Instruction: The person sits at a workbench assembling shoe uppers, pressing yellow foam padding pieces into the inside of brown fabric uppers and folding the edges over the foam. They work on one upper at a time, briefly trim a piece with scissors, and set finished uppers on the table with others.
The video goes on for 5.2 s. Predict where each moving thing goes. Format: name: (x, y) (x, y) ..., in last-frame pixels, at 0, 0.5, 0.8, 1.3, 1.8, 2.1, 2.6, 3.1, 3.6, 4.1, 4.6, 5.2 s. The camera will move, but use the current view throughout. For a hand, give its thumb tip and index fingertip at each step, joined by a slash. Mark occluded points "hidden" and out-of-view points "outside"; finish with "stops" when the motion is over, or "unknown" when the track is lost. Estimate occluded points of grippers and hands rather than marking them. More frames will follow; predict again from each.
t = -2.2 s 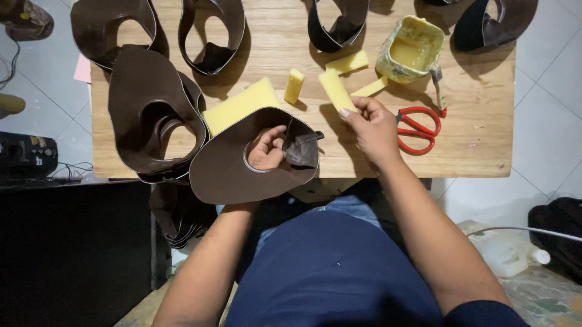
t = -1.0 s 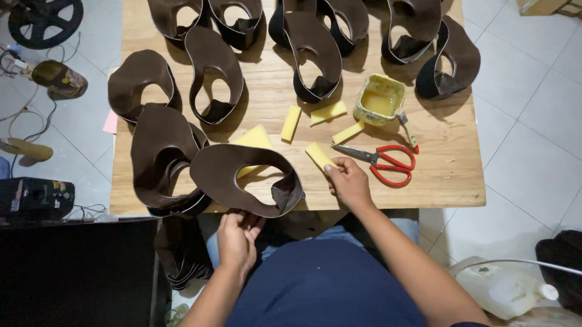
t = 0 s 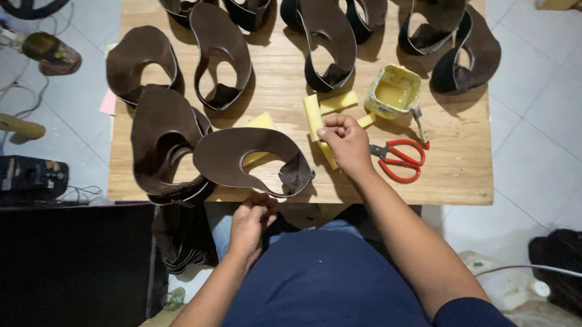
brown shoe upper: (252, 161) (250, 159) (249, 160) (248, 161) (247, 162) (247, 162) (248, 160) (248, 161) (248, 161) (247, 161) (257, 169) (258, 171)
yellow foam strip: (314, 117) (337, 130) (343, 134) (346, 140) (344, 155) (356, 154) (351, 152) (332, 155) (332, 155) (332, 155) (358, 136) (354, 132)
narrow yellow foam strip: (366, 121) (366, 121) (366, 121) (366, 121) (366, 121) (366, 121) (366, 121) (352, 126) (362, 136) (369, 123) (377, 131) (377, 131)
left hand: (263, 208)/(269, 197) (270, 211)/(274, 201) (267, 213)/(273, 201) (269, 215)/(274, 203) (267, 209)/(271, 199) (261, 202)/(263, 187) (261, 194)/(262, 173) (261, 201)/(267, 183) (259, 201)/(266, 183) (253, 198)/(266, 180) (272, 190)/(282, 192) (286, 188)/(286, 181)
right hand: (320, 129)/(326, 123) (343, 143)/(345, 138) (349, 147)/(349, 141) (351, 154)/(352, 145) (351, 164)/(349, 161) (357, 165)/(352, 156) (350, 158)/(349, 152) (360, 134)/(357, 121) (372, 143)/(358, 134) (345, 147)/(360, 132) (354, 146)/(359, 136) (319, 172)/(327, 161)

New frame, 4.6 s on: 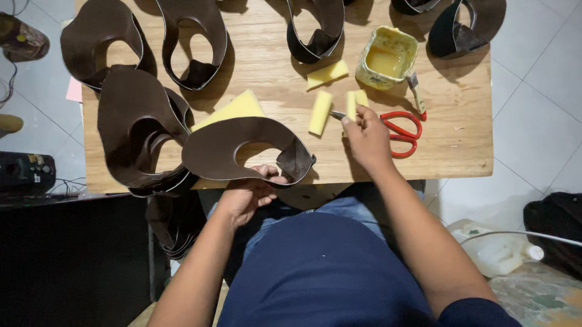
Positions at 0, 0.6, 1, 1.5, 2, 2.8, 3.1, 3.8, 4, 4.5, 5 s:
brown shoe upper: (247, 150) (248, 152) (250, 185) (245, 184) (241, 180) (245, 176) (253, 174) (252, 179) (249, 176) (273, 195) (274, 202)
yellow foam strip: (320, 113) (320, 113) (320, 113) (317, 112) (302, 124) (309, 139) (296, 154) (290, 157) (288, 159) hidden hidden
left hand: (264, 171)/(275, 173) (279, 168)/(279, 161) (294, 172)/(284, 160) (277, 169)/(276, 152) (272, 165)/(271, 149) (275, 162)/(273, 142) (281, 160)/(279, 140) (290, 176)/(277, 159) (283, 159)/(279, 157) (291, 165)/(295, 156) (303, 186)/(297, 171)
right hand: (347, 120)/(352, 108) (312, 149)/(320, 138) (302, 165)/(300, 146) (312, 137)/(318, 115) (318, 133)/(327, 120) (312, 148)/(313, 142) (299, 158)/(304, 153) (290, 156)/(297, 153) (288, 158)/(295, 154) (303, 153)/(304, 155) (301, 160)/(307, 158)

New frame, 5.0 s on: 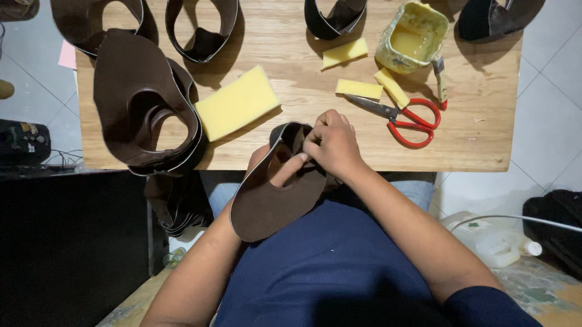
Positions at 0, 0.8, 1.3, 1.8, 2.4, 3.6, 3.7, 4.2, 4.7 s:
brown shoe upper: (277, 186) (277, 185) (282, 182) (284, 185) (282, 184) (277, 179) (284, 177) (259, 156) (260, 156)
left hand: (310, 171)/(305, 155) (299, 152)/(297, 155) (296, 146)/(300, 149) (298, 148)/(300, 155) (288, 149)/(291, 150) (289, 146)/(296, 147) (291, 141)/(292, 141) (302, 157)/(296, 133) (293, 141)/(292, 119)
right hand: (307, 144)/(314, 142) (316, 146)/(323, 139) (314, 140)/(319, 143) (315, 151)/(321, 148) (310, 153)/(311, 148) (309, 153)/(312, 138) (309, 156)/(313, 142) (306, 143)/(310, 126) (302, 139)/(303, 125)

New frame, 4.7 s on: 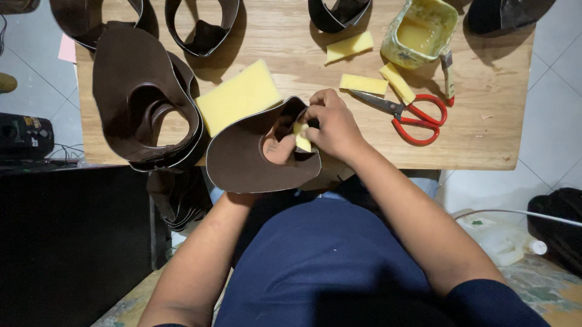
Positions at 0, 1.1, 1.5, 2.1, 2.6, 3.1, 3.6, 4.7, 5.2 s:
brown shoe upper: (262, 152) (265, 143) (262, 155) (268, 166) (290, 173) (297, 182) (268, 187) (265, 185) (267, 182)
left hand: (296, 137)/(295, 114) (301, 140)/(303, 119) (296, 141)/(293, 121) (294, 141)/(300, 129) (290, 139)/(303, 130) (295, 140)/(301, 132) (298, 143)/(301, 136) (266, 124)/(278, 119) (263, 124)/(270, 119)
right hand: (305, 134)/(305, 120) (302, 122)/(307, 98) (305, 133)/(310, 119) (311, 135)/(318, 129) (309, 140)/(313, 131) (306, 150)/(299, 136) (309, 147)/(312, 139) (296, 159)/(303, 142) (290, 151)/(302, 147)

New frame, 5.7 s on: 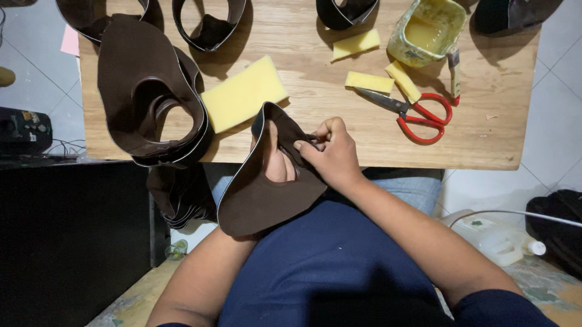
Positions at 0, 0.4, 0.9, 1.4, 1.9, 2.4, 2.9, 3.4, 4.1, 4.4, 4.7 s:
brown shoe upper: (269, 179) (273, 156) (269, 172) (274, 179) (292, 181) (291, 189) (284, 183) (285, 187) stops
left hand: (269, 124)/(279, 120) (302, 140)/(302, 123) (319, 163)/(316, 134) (321, 165)/(315, 130) (317, 153)/(311, 133) (315, 142)/(314, 139) (285, 134)/(297, 136) (292, 131)/(302, 137) (292, 129)/(299, 136) (293, 128)/(289, 123) (290, 123)/(286, 116)
right hand: (301, 146)/(320, 140) (311, 140)/(319, 132) (308, 143)/(319, 134) (305, 150)/(304, 140) (310, 146)/(308, 139) (312, 146)/(320, 143) (314, 148)/(326, 132) (313, 144)/(319, 143) (317, 150)/(323, 142) (311, 154)/(319, 142) (303, 156)/(314, 143)

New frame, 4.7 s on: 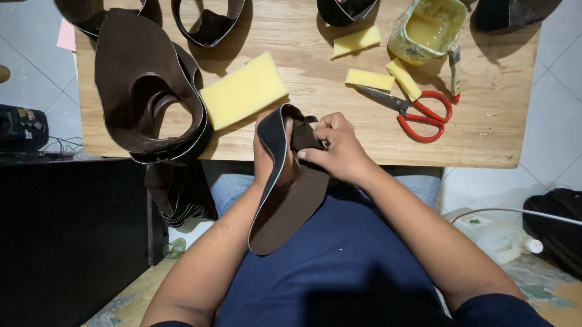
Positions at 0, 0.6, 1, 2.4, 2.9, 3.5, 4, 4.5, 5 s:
brown shoe upper: (287, 182) (289, 180) (284, 178) (271, 175) (275, 182) (299, 191) (290, 191) (289, 190) (284, 185)
left hand: (289, 120)/(286, 113) (289, 123)/(285, 118) (286, 128)/(279, 120) (306, 147)/(313, 129) (313, 157)/(318, 139) (302, 145)/(300, 145) (294, 141)/(291, 138) (296, 138)/(296, 135) (290, 135)/(296, 131)
right hand: (302, 154)/(313, 141) (304, 153)/(308, 141) (300, 158)/(313, 151) (317, 154)/(315, 148) (312, 155)/(317, 146) (314, 150)/(334, 137) (309, 156)/(323, 147) (313, 154)/(317, 150) (310, 150)/(313, 132)

